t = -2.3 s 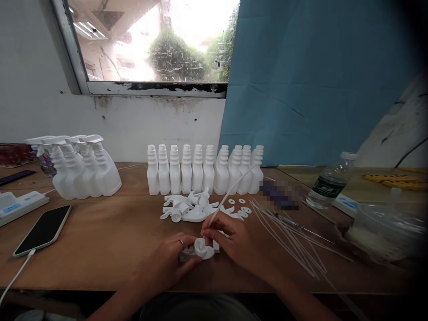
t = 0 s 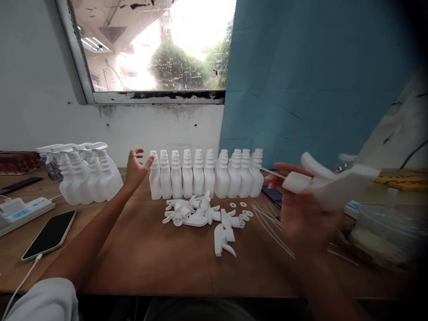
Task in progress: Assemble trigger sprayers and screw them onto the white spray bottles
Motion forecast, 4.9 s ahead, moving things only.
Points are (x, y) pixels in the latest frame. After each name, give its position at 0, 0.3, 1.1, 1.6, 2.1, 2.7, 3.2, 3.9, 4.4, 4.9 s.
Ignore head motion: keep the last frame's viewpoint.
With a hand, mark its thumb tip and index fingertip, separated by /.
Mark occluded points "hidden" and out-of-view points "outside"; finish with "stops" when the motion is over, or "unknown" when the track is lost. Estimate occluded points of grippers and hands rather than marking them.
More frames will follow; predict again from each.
white trigger sprayer head: (331, 185) (326, 170) (286, 177) (217, 169) (199, 171) (198, 172) (195, 174) stops
thin plastic dip tube: (269, 171) (250, 163) (224, 175) hidden hidden hidden hidden hidden hidden hidden
white spray bottle: (155, 177) (154, 177) (158, 180) (199, 223) (197, 223) (196, 226) (193, 232) stops
left hand: (155, 158)/(145, 152) (156, 168)/(150, 162) (166, 185)/(172, 172) (204, 216)/(206, 203) (191, 191)/(189, 174) (194, 173)/(203, 167) (192, 174)/(203, 166) stops
right hand: (295, 186)/(294, 170) (304, 174)/(296, 166) (269, 183)/(266, 173) (213, 185)/(214, 177) (196, 189)/(196, 177) (198, 194)/(193, 189) (198, 194)/(193, 193) (195, 193)/(193, 193) (199, 190)/(193, 192) (198, 188)/(191, 198)

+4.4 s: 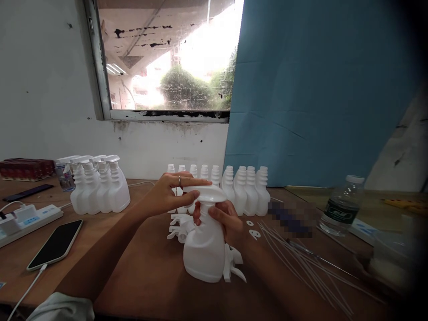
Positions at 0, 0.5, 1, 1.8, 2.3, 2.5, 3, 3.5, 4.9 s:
white trigger sprayer head: (207, 195) (207, 195) (206, 194) (128, 173) (124, 163) (125, 160) stops
white spray bottle: (204, 249) (205, 248) (206, 249) (137, 213) (130, 192) stops
white trigger sprayer head: hidden hidden hidden (188, 223) (188, 223) (188, 223) (188, 223) (191, 226) (207, 277)
left hand: (199, 193)/(210, 183) (200, 194)/(210, 185) (182, 250)/(184, 226) (128, 224)/(121, 216) (127, 198)/(121, 196) (129, 196)/(122, 193) (176, 218)/(177, 210) (184, 236)/(198, 229) (206, 286)/(206, 269)
right hand: (208, 208)/(201, 209) (206, 206)/(199, 215) (195, 216)/(194, 215) (227, 238)/(221, 218) (250, 235)/(244, 222) (252, 235)/(245, 224) (255, 241)/(247, 240) (253, 244)/(250, 250) (257, 241)/(257, 247)

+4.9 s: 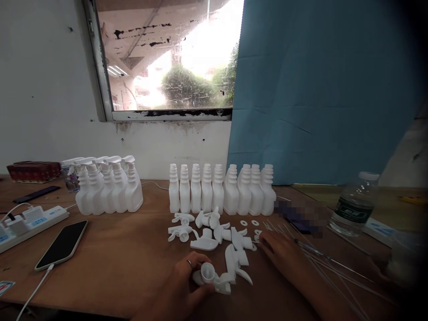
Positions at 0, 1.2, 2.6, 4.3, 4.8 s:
white trigger sprayer head: (211, 278) (209, 281) (212, 280) (219, 281) (220, 284)
small white ring gasket: (257, 241) (212, 275) (212, 272) hidden hidden
left hand: (210, 288)/(210, 270) (212, 298)/(213, 271) (212, 295)/(211, 290) (211, 296)/(215, 274) (210, 297)/(217, 280)
right hand: (263, 241)/(263, 247) (226, 285)/(209, 276) (222, 286)/(213, 289) (251, 254)/(245, 249) (309, 261)/(313, 273)

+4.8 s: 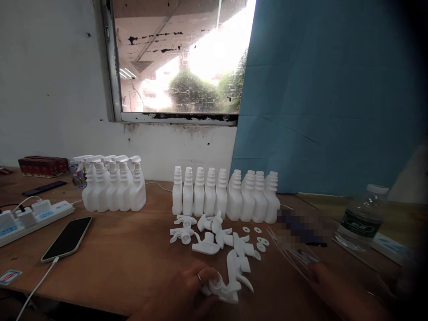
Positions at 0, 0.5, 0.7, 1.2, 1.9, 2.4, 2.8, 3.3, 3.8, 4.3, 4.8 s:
white trigger sprayer head: (221, 288) (220, 286) (219, 287) (220, 287) (218, 288) (219, 286) (215, 288) (219, 284) (253, 255) (335, 201) (316, 203)
thin plastic dip tube: hidden (295, 210) (295, 227) (250, 232) (262, 258) (247, 244) (245, 278) (245, 268) (186, 203) (244, 170) (234, 176)
left hand: (211, 301)/(218, 284) (211, 303)/(218, 276) (212, 305)/(218, 282) (215, 302)/(223, 272) (214, 300)/(222, 276) (216, 301)/(223, 267) (217, 300)/(224, 278) (218, 302)/(223, 283) (199, 251)/(197, 232) (181, 176)/(175, 172) (182, 185)/(183, 172)
right hand: (312, 273)/(316, 285) (303, 241)/(301, 248) (263, 253)/(258, 245) (220, 256)/(230, 267) (218, 266)/(225, 277) (220, 261)/(226, 270) (217, 266)/(226, 278) (216, 273)/(217, 271) (249, 258)/(261, 260) (319, 208)/(338, 204) (304, 211)/(320, 205)

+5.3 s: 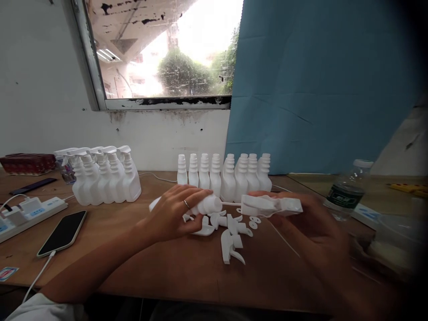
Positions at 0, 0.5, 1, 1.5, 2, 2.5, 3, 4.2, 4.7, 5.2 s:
white spray bottle: (181, 202) (202, 235) (206, 235) (203, 235) (203, 235) (202, 236) (201, 237) (204, 238) (157, 172) (143, 177)
white trigger sprayer head: (271, 206) (222, 180) (206, 179) (205, 174) (208, 179) (208, 182) (206, 183) (206, 183) (128, 129) (140, 149)
left hand: (199, 213)/(215, 194) (214, 218)/(221, 203) (200, 198)/(203, 181) (206, 169)/(205, 168) (210, 175)/(208, 175) (211, 178)/(207, 178) (211, 180)/(206, 179) (191, 235)/(190, 217) (153, 188)/(145, 178) (144, 184)/(138, 183)
right hand: (269, 213)/(270, 201) (232, 186)/(226, 179) (212, 180)/(208, 179) (211, 188)/(207, 174) (202, 200)/(205, 184) (204, 199)/(206, 183) (205, 199)/(203, 197) (194, 206)/(197, 209) (229, 199)/(226, 182) (248, 212)/(247, 213)

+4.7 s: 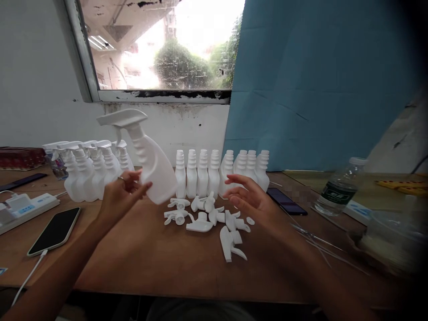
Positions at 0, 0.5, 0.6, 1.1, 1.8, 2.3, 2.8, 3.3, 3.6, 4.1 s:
white spray bottle: (155, 168) (140, 173) stops
white trigger sprayer head: (124, 120) (136, 144) (135, 145) stops
white trigger sprayer head: (177, 216) (177, 216) (177, 216) (177, 216) (179, 217) (195, 252) (207, 255) stops
small white ring gasket: hidden hidden hidden (248, 218) (248, 221) (231, 230) (210, 252) stops
left hand: (151, 185)/(143, 174) (141, 180)/(134, 179) (140, 180)/(133, 179) (140, 181)/(128, 177) (178, 226)/(187, 214) (190, 253)/(196, 241) (207, 255)/(211, 239) (203, 258)/(208, 255) (209, 272)/(212, 256) (211, 268)/(210, 263)
right hand: (231, 197)/(227, 179) (248, 209)/(246, 209) (248, 211)/(246, 211) (252, 222)/(246, 222) (248, 224)/(243, 222) (233, 228)/(230, 227) (214, 257)/(206, 255) (216, 262)/(212, 255) (214, 263)/(209, 256) (216, 261)/(210, 261)

